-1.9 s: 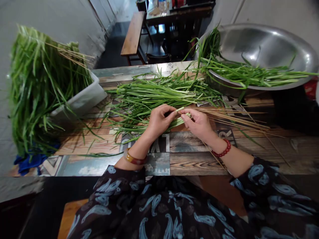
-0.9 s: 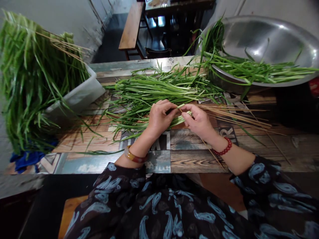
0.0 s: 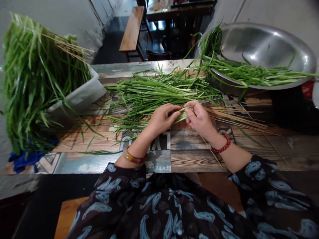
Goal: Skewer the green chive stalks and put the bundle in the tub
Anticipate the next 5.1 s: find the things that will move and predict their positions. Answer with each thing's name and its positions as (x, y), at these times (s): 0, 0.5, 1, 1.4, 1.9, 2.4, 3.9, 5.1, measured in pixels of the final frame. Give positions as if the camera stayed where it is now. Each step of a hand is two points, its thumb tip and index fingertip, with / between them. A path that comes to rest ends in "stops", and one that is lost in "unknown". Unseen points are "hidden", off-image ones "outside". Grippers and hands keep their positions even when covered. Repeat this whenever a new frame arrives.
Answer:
bunch of green chive stalks: (175, 118) (171, 107) (172, 110) (169, 112) (169, 115) (171, 123) (166, 121) (166, 125)
thin bamboo skewer: (202, 137) (196, 129) (196, 128) (196, 131) (196, 132) (195, 140) (199, 137) (196, 142)
left hand: (180, 113)/(183, 111) (175, 110)/(175, 102) (178, 111)/(180, 112) (180, 108)/(177, 117) (181, 107)/(175, 120) (185, 116)/(181, 117) (164, 104)/(166, 106) (166, 108)/(165, 110)
right hand: (185, 110)/(184, 108) (182, 115)/(180, 118) (183, 115)/(180, 120) (183, 118)/(180, 124) (182, 117)/(179, 124) (183, 114)/(183, 115) (188, 107)/(184, 111) (180, 109)/(178, 112)

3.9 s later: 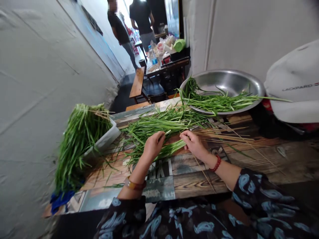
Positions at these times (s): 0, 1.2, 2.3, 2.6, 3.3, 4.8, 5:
bunch of green chive stalks: (167, 150) (168, 154) (165, 157) (168, 157) (171, 159) stops
left hand: (164, 137)/(166, 138) (165, 140)/(165, 141) (159, 145)/(161, 146) (171, 139)/(172, 142) (174, 141)/(177, 141) stops
right hand: (181, 136)/(181, 139) (177, 138)/(176, 141) (177, 140)/(177, 141) (180, 141)/(178, 141) (179, 142)/(176, 141) (178, 142)/(175, 141) (178, 142)/(178, 138)

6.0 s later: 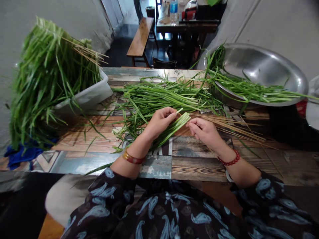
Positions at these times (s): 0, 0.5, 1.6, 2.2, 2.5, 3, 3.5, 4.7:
bunch of green chive stalks: (167, 134) (165, 137) (172, 128) (172, 126) (171, 128) (169, 132) stops
thin bamboo skewer: (198, 136) (198, 139) (203, 144) (202, 140) (203, 140) (199, 139) stops
left hand: (179, 114)/(178, 118) (184, 120)/(181, 128) (186, 104)/(190, 104) (177, 106)/(180, 103) (178, 109)/(178, 111) (179, 109)/(177, 113) (177, 109)/(175, 113) (181, 114)/(179, 121)
right hand: (188, 124)/(187, 128) (189, 126)/(188, 130) (194, 125)/(192, 131) (194, 125)/(189, 129) (193, 126)/(187, 129) (190, 128)/(185, 133) (189, 128)/(186, 134) (187, 127)/(183, 132)

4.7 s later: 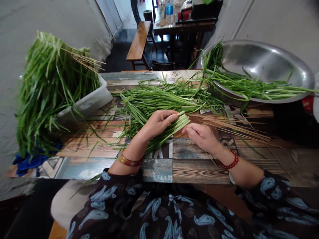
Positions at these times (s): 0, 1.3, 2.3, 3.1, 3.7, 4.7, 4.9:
bunch of green chive stalks: (165, 135) (171, 126) (169, 130) (168, 132) (168, 131) (164, 136) (164, 134)
left hand: (179, 116)/(178, 123) (180, 96)/(180, 99) (179, 111)/(179, 113) (178, 111)/(178, 112) (178, 113)/(175, 116) (179, 120)/(178, 124) (171, 107)/(174, 107)

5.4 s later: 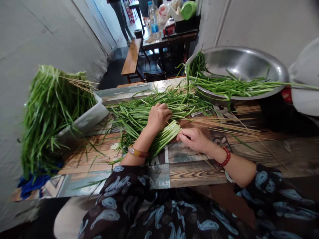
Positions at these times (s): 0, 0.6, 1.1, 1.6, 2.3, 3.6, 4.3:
bunch of green chive stalks: (161, 139) (161, 138) (162, 139) (160, 138) (161, 139) (157, 143) (158, 148)
thin bamboo skewer: (193, 146) (191, 143) (190, 142) (190, 142) (190, 143) (191, 144) (193, 154)
left hand: (172, 114)/(172, 116) (167, 120)/(168, 121) (167, 119)/(167, 121) (166, 118)/(165, 119) (167, 119)/(166, 120) (176, 131)/(173, 133) (174, 129)/(177, 127)
right hand: (181, 135)/(178, 142) (182, 133)/(178, 139) (181, 134)/(179, 140) (181, 133)/(179, 140) (180, 134)/(178, 140) (179, 133)/(179, 139) (177, 148)/(183, 157)

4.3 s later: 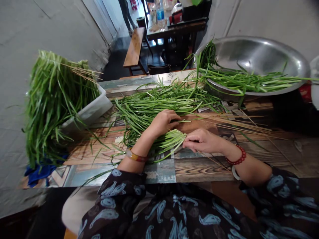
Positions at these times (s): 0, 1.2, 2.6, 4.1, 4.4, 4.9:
bunch of green chive stalks: (163, 143) (164, 134) (164, 135) (162, 134) (163, 134) (166, 134)
thin bamboo skewer: (200, 150) (197, 138) (197, 138) (197, 137) (198, 143) (199, 143)
left hand: (180, 124)/(183, 122) (169, 112)/(173, 114) (171, 114)/(171, 116) (166, 109)/(169, 111) (175, 111)/(179, 110) (179, 112)/(179, 115)
right hand: (184, 144)/(190, 152) (187, 130)/(183, 135) (186, 130)/(183, 135) (185, 128)/(182, 134) (187, 131)/(185, 137) (187, 131)/(186, 138)

